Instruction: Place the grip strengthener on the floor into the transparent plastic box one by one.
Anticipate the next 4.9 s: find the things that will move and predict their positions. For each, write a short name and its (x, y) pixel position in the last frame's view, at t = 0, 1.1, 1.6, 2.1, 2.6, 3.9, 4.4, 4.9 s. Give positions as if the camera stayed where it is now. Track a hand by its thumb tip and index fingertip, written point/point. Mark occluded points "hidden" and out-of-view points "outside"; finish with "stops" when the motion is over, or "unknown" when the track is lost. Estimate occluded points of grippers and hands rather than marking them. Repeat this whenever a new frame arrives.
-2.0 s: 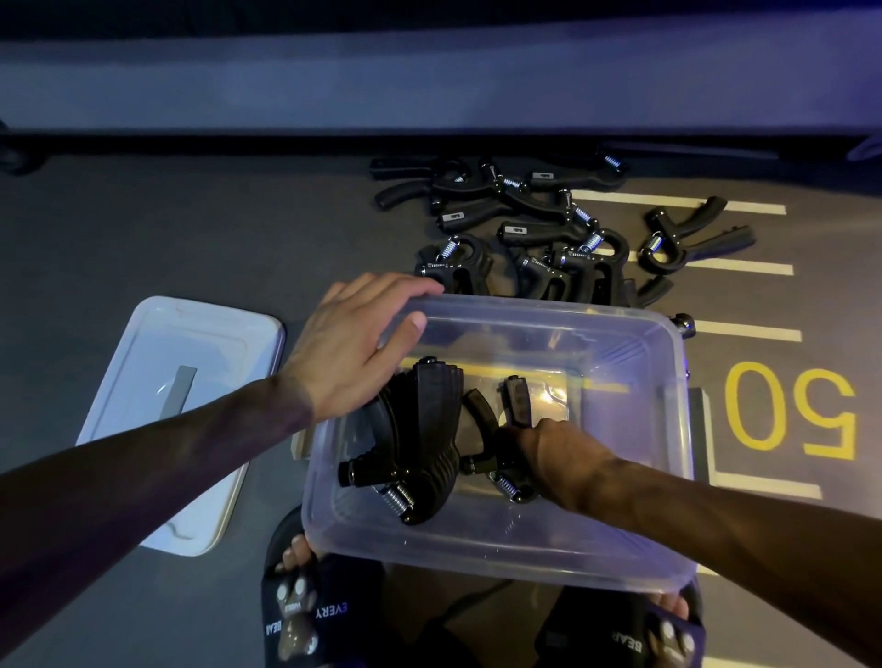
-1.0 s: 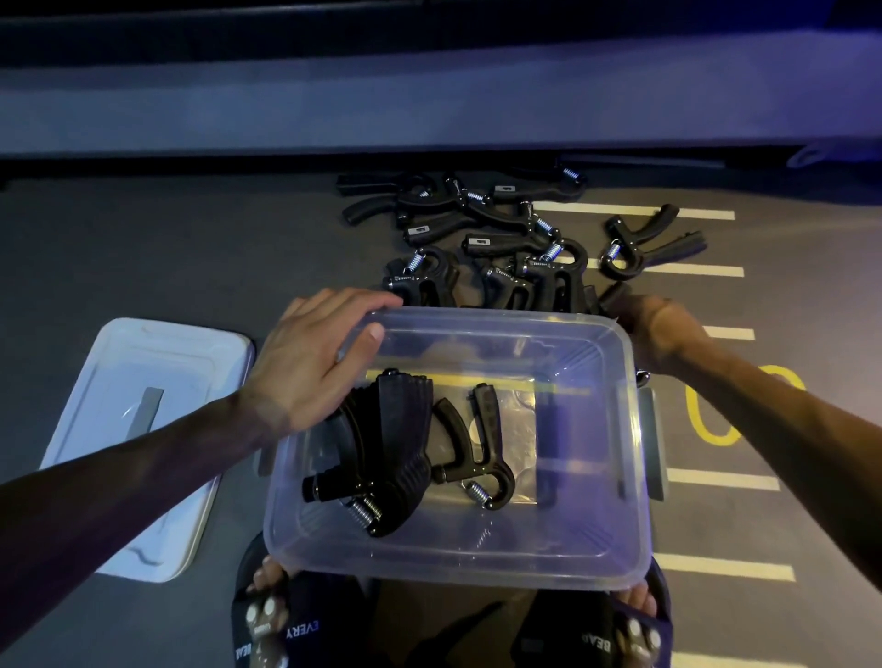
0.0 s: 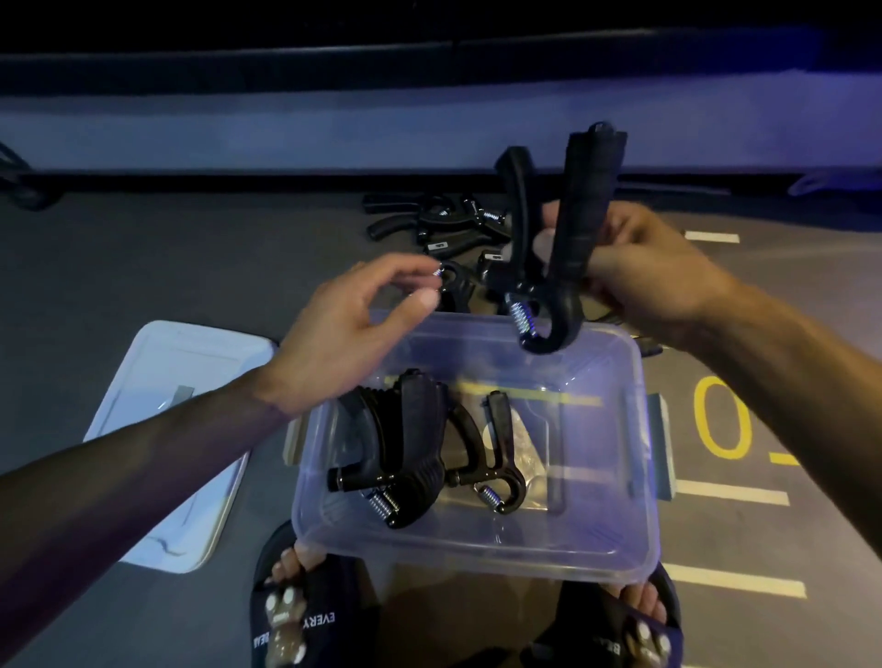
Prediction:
black grip strengthener: (554, 255) (530, 411) (500, 453) (493, 452) stops
left hand: (431, 294)/(441, 272) (412, 307)/(422, 289) (398, 332)/(410, 305) stops
right hand: (532, 258)/(525, 258) (528, 383)/(544, 381) (509, 430)/(518, 421) (509, 429)/(511, 420) (508, 433)/(513, 424) (505, 440)/(519, 433) (517, 344)/(511, 346) (583, 325)/(580, 326)

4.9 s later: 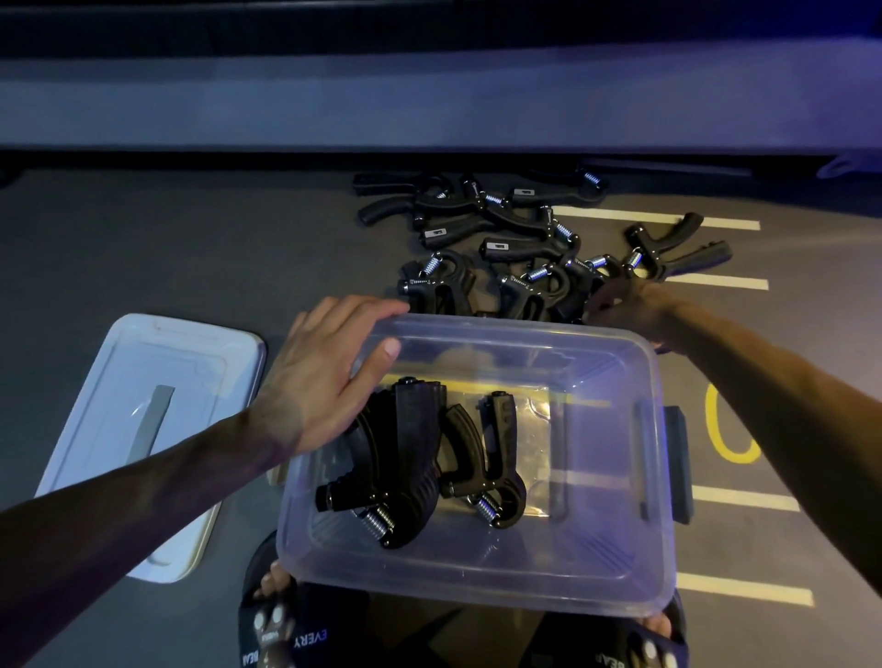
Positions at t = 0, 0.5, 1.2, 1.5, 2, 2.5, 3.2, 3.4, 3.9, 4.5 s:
black grip strengthener: (593, 291) (624, 243) (510, 456) (494, 463) (493, 466) (487, 466) (487, 465) (487, 466) (485, 483) (481, 483)
right hand: (592, 323)/(588, 323) (620, 234)/(625, 220) (511, 393)/(513, 370) (501, 414)/(502, 401) (500, 449)/(508, 426) (502, 461)/(515, 459) (497, 500)/(518, 480) (494, 498)/(518, 479) (460, 430)/(473, 412) (468, 441)/(475, 403)

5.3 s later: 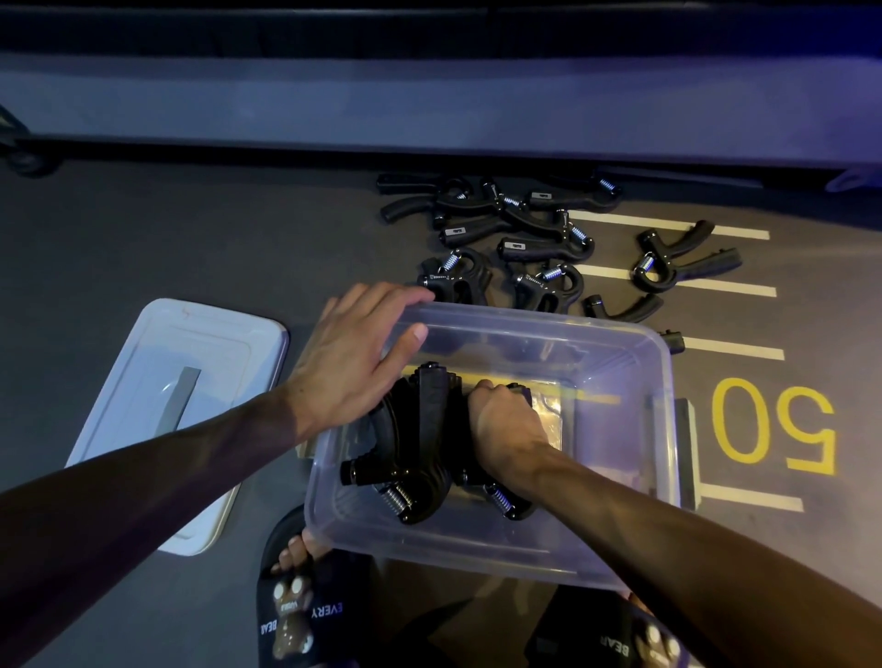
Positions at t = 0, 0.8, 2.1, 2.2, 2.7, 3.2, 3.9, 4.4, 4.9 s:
black grip strengthener: (547, 289) (547, 289) (539, 291) (541, 288) (548, 242) (516, 441) (507, 457) stops
right hand: (489, 420)/(485, 394) (475, 430)/(482, 410) (569, 321)/(541, 313) (568, 317)/(542, 296) (562, 232)/(556, 223) (514, 419)/(519, 405) (507, 443)/(536, 413) (511, 447)/(534, 425) (510, 465)/(529, 476)

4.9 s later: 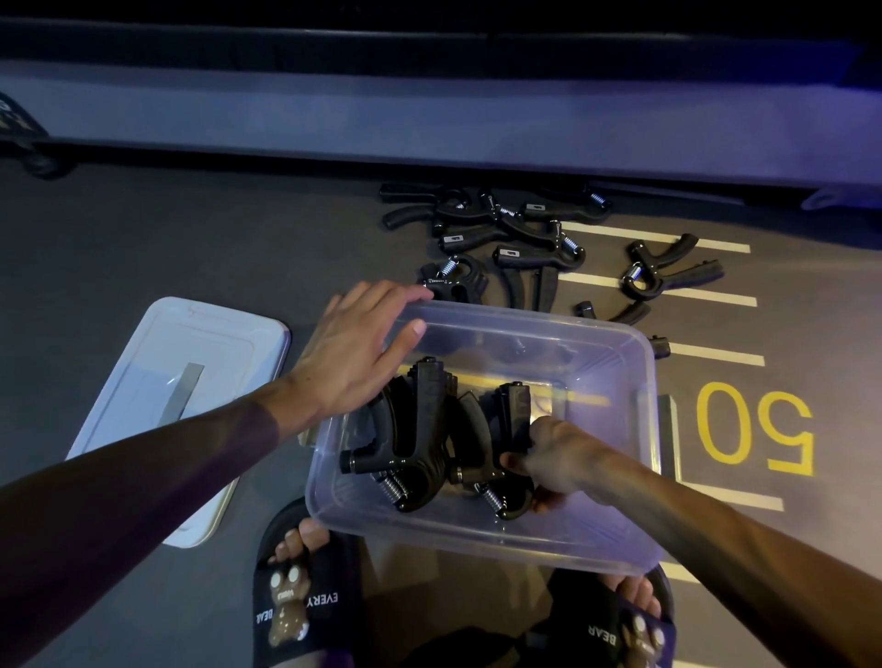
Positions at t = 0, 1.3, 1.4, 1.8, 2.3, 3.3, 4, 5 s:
black grip strengthener: (455, 281) (455, 281) (451, 281) (469, 278) (524, 395) (498, 450) stops
right hand: (502, 459)/(520, 470) (474, 328)/(456, 317) (474, 330)/(456, 314) (475, 279)/(468, 256) (526, 336)/(549, 332) (503, 407)/(512, 345) (487, 426)/(529, 367) (480, 429)/(496, 402)

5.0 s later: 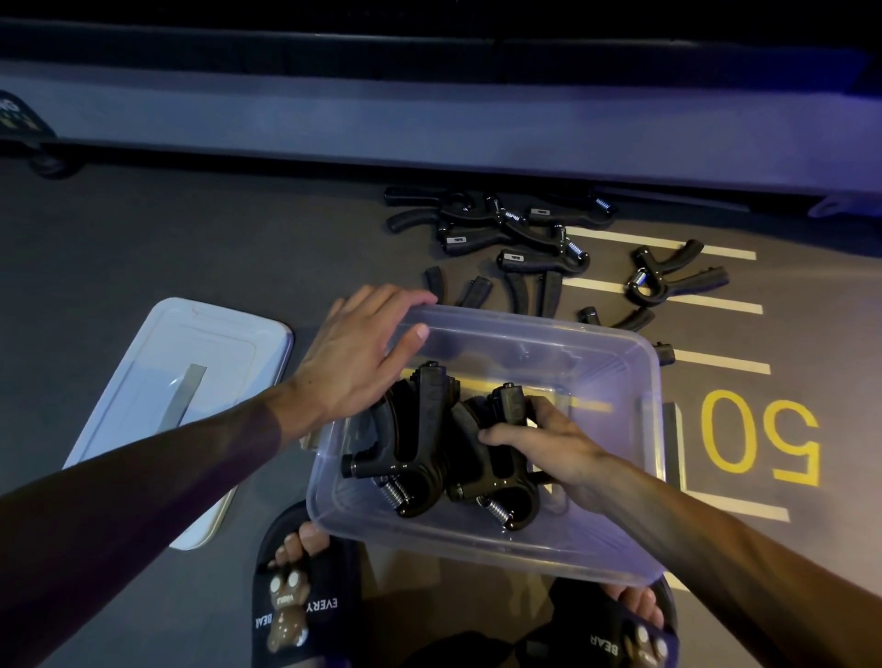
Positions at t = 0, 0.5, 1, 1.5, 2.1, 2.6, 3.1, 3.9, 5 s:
black grip strengthener: (544, 259) (544, 259) (544, 259) (544, 259) (544, 259) (533, 263) (549, 215) (506, 459) (499, 462)
right hand: (483, 435)/(499, 408) (485, 430)/(499, 392) (471, 453)/(493, 398) (470, 467)/(500, 400) (538, 278)/(528, 268) (512, 283)/(516, 264) (565, 213)/(559, 197) (513, 406)/(518, 386) (503, 451)/(536, 470)

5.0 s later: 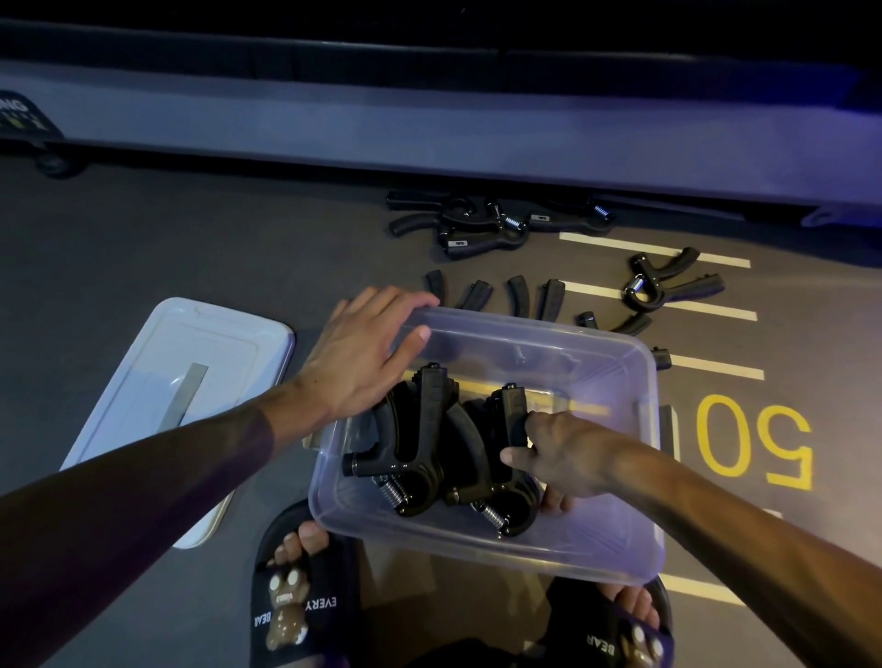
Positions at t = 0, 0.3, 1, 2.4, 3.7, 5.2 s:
black grip strengthener: (536, 302) (536, 302) (533, 312) (523, 419) (496, 457) (497, 461)
right hand: (503, 452)/(535, 470) (499, 417)/(544, 432) (544, 318)/(532, 316) (528, 415)/(523, 406) (496, 487)/(509, 481) (629, 322)/(624, 296)

